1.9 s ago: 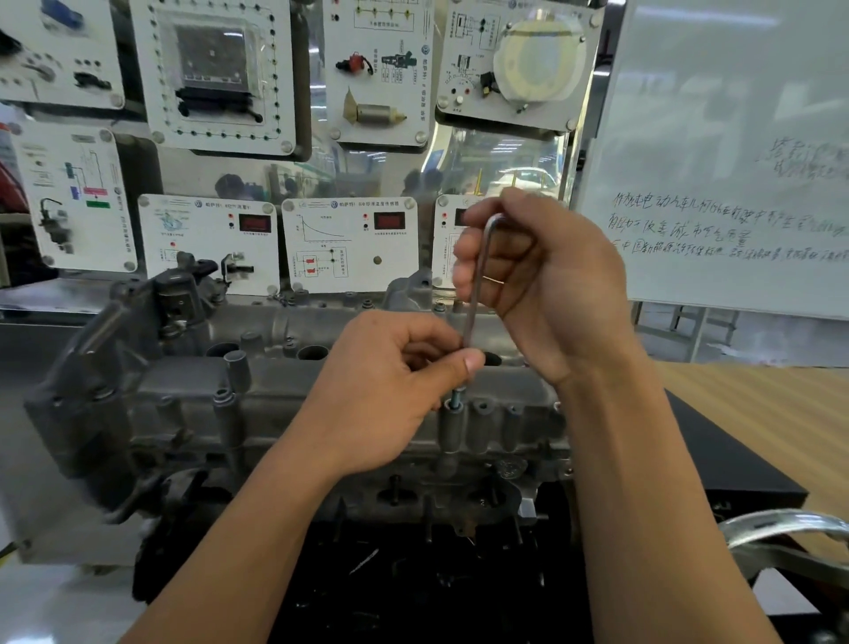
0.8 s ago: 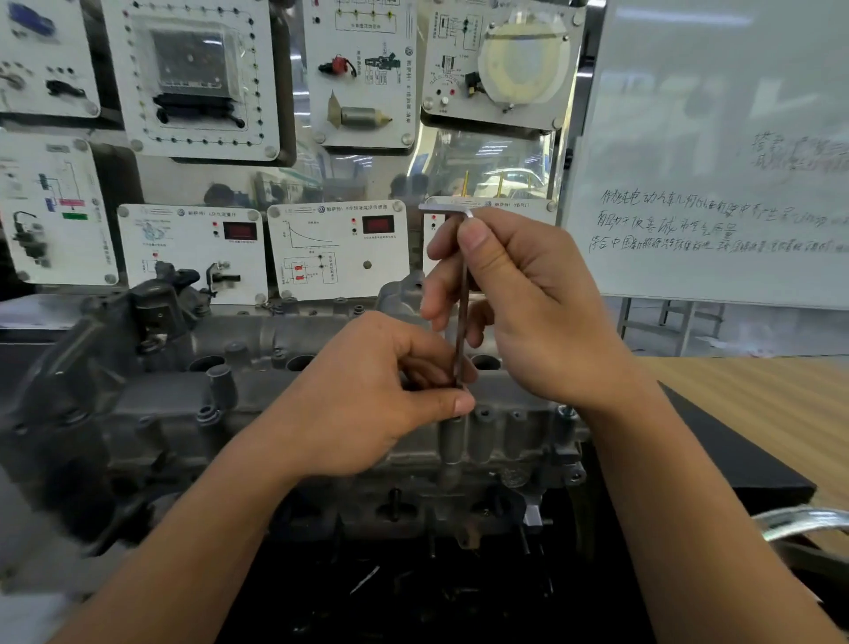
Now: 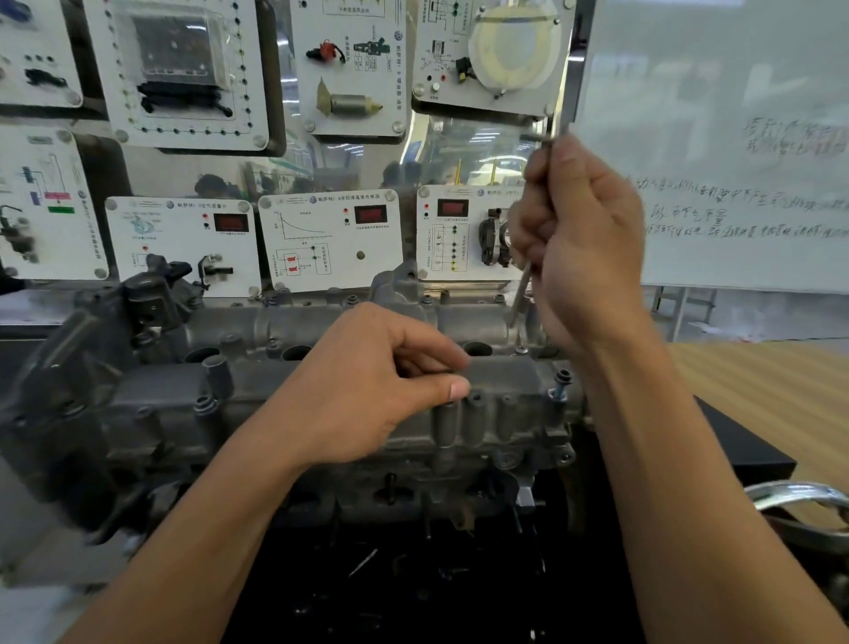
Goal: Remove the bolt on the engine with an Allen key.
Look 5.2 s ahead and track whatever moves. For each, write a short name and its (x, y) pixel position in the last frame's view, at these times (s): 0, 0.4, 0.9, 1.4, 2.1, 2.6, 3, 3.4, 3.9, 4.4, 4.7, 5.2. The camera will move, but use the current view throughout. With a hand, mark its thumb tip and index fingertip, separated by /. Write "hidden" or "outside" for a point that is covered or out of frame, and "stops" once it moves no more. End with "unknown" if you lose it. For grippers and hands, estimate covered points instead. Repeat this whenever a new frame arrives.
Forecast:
silver L-shaped Allen key: (535, 232) (534, 255) (523, 259) (353, 298) (325, 309) (322, 308) (325, 303) (321, 307) (326, 306) (330, 311) (320, 309) (326, 305)
left hand: (468, 385)/(478, 367) (471, 411)/(486, 350) (431, 276)/(433, 338) (339, 306)/(374, 322) (342, 361)/(355, 349) (345, 348)/(355, 344) (331, 352)/(354, 342) (341, 354)/(347, 356) (335, 352)/(357, 341) (339, 342)/(358, 358) (335, 347)/(358, 345) (340, 341)/(359, 342)
right hand: (568, 137)/(532, 174) (551, 162)/(519, 200) (534, 167)/(506, 208) (342, 205)/(317, 228) (306, 244)/(271, 228) (316, 200)/(297, 220) (306, 198)/(273, 226) (292, 241)/(291, 254) (342, 212)/(309, 204) (297, 209)/(295, 209) (288, 204)/(282, 256) (349, 201)/(311, 208)

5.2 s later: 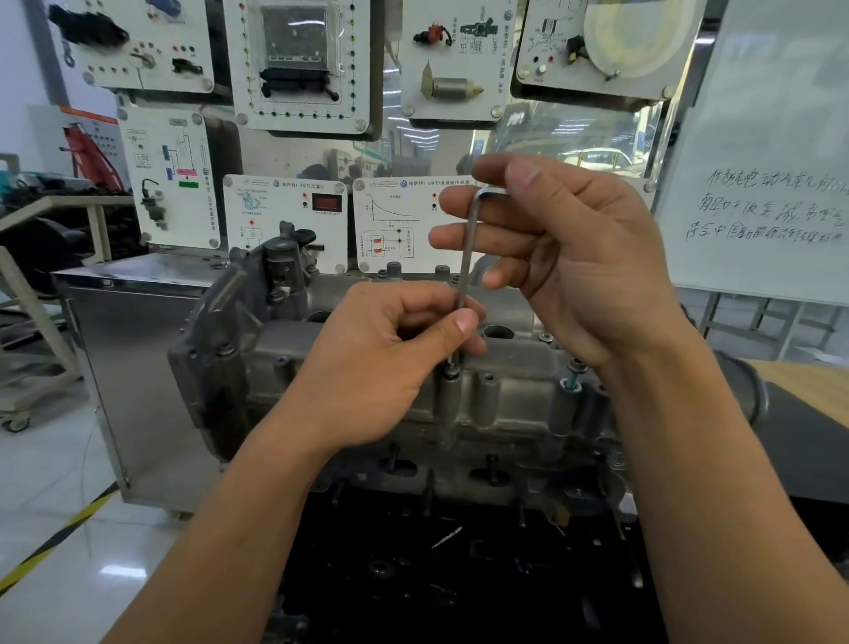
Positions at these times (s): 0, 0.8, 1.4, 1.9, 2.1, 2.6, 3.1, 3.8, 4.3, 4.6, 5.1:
left hand: (469, 313)/(487, 316) (470, 321)/(482, 315) (466, 315)/(486, 322) (469, 315)/(479, 329) (470, 313)/(480, 321) (466, 300)/(491, 312) (469, 306)/(477, 335) (464, 310)/(483, 321) (468, 310)/(481, 329) stops
right hand: (506, 168)/(468, 173) (442, 197)/(455, 229) (468, 161)/(456, 173) (429, 181)/(448, 223) (473, 197)/(445, 209) (494, 161)/(457, 155) (428, 176)/(454, 220) (465, 150)/(434, 180) (457, 198)/(447, 207) (439, 193)/(440, 215) (490, 163)/(450, 156)

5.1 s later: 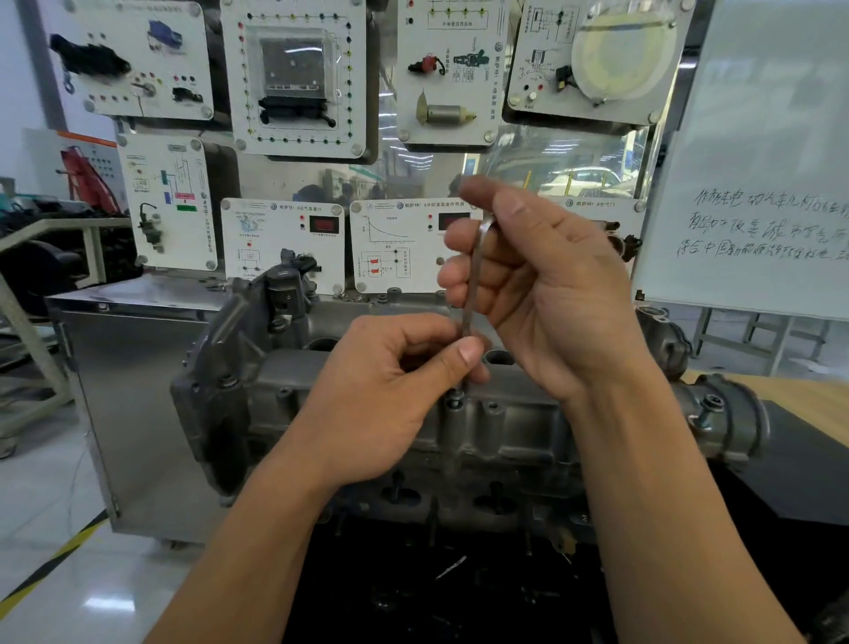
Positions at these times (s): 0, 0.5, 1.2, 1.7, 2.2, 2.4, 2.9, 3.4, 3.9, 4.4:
left hand: (475, 338)/(488, 357) (471, 340)/(483, 363) (472, 337)/(488, 351) (463, 342)/(481, 336) (468, 340)/(484, 350) (471, 338)/(488, 352) (470, 342)/(487, 347) (468, 342)/(485, 356) (465, 355)/(490, 378) (473, 339)/(495, 335)
right hand: (491, 200)/(452, 194) (451, 202)/(403, 208) (470, 195)/(475, 236) (484, 176)/(447, 205) (437, 192)/(447, 261) (428, 209)/(447, 218) (489, 184)/(451, 201) (454, 184)/(410, 229) (454, 202)/(425, 229) (480, 199)/(438, 208)

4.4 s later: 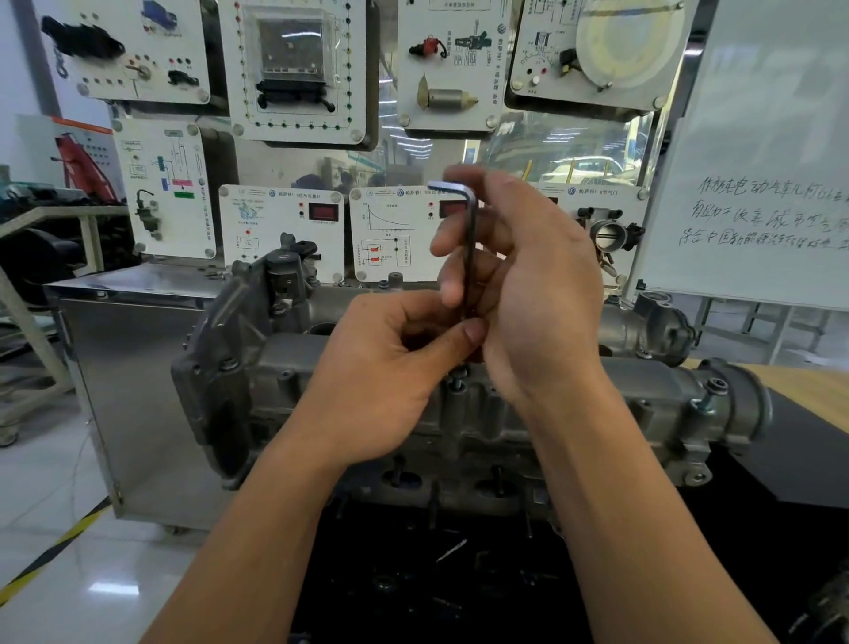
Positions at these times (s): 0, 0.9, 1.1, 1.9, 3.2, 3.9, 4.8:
left hand: (477, 322)/(498, 318) (474, 327)/(488, 329) (474, 329)/(487, 333) (477, 326)/(485, 334) (474, 325)/(492, 326) (471, 331)/(478, 332) (481, 328)/(489, 325)
right hand: (485, 176)/(442, 185) (485, 163)/(449, 186) (495, 139)/(431, 194) (506, 170)/(458, 175) (522, 154)/(480, 162) (480, 157)/(448, 168) (506, 170)/(446, 187)

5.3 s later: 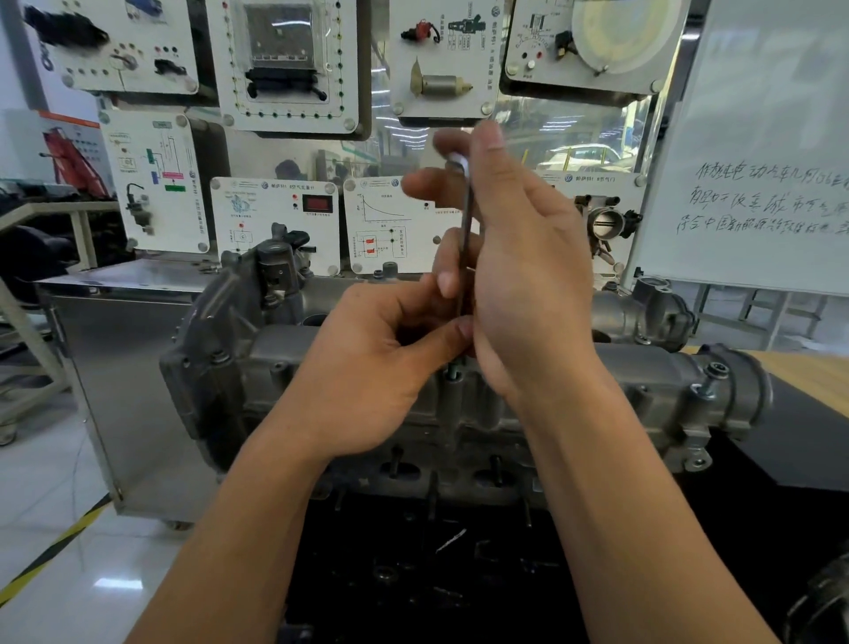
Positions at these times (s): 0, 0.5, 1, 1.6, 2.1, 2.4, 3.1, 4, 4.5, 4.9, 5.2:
silver L-shaped Allen key: (464, 258) (463, 259) (462, 261) (471, 259) (473, 261) (473, 258) (472, 260) (458, 202) (457, 257) stops
left hand: (472, 320)/(495, 317) (476, 329)/(498, 345) (475, 318)/(486, 325) (466, 320)/(480, 325) (466, 320)/(484, 319) (466, 321)/(481, 317) (476, 322)/(492, 319) (475, 327)/(451, 315) (462, 311)/(478, 296) (498, 311)/(456, 308) (463, 302)/(488, 293)
right hand: (479, 137)/(429, 157) (410, 172)/(417, 176) (491, 146)/(450, 146) (445, 156)/(448, 187) (465, 151)/(440, 169) (516, 142)/(472, 144) (450, 169)/(446, 208) (416, 178)/(426, 170) (444, 206)/(428, 198) (444, 206)/(428, 231) (453, 197)/(426, 226)

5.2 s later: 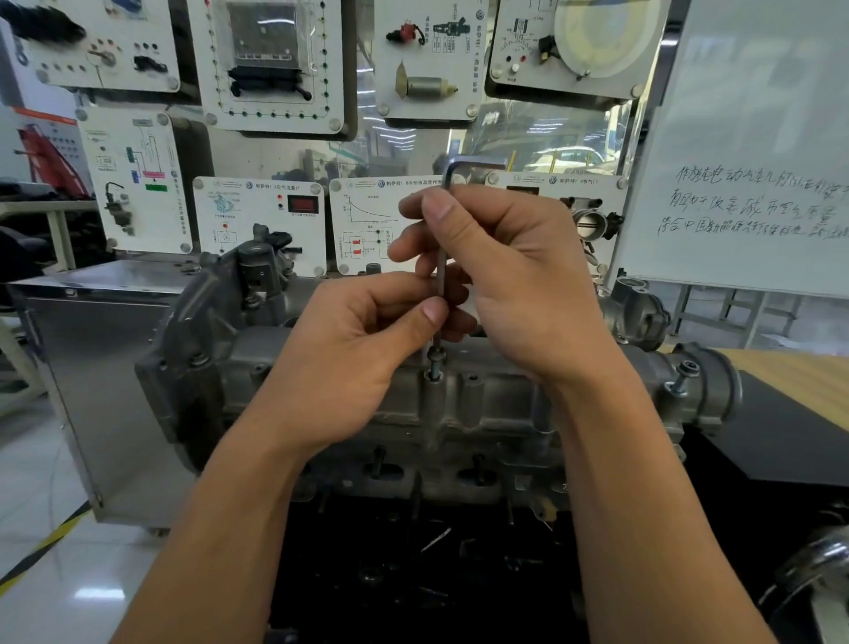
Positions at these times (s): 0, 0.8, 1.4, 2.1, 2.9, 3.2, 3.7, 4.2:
silver L-shaped Allen key: (442, 259) (458, 237) (281, 280) (308, 277) (306, 277) (311, 275) (298, 270) (308, 267)
silver socket-head bolt: (435, 360) hidden hidden hidden hidden (423, 374) hidden hidden
left hand: (443, 303)/(468, 294) (471, 354)/(471, 333) (303, 307)/(323, 284) (323, 309)/(333, 289) (323, 312)/(327, 292) (320, 295)/(342, 271) (314, 300)/(340, 286) (320, 299)/(337, 280)
right hand: (431, 199)/(404, 228) (469, 174)/(442, 207) (287, 229)/(277, 253) (304, 223)/(287, 240) (305, 229)/(279, 243) (303, 226)/(282, 233) (318, 162)/(275, 206) (302, 148)/(271, 172)

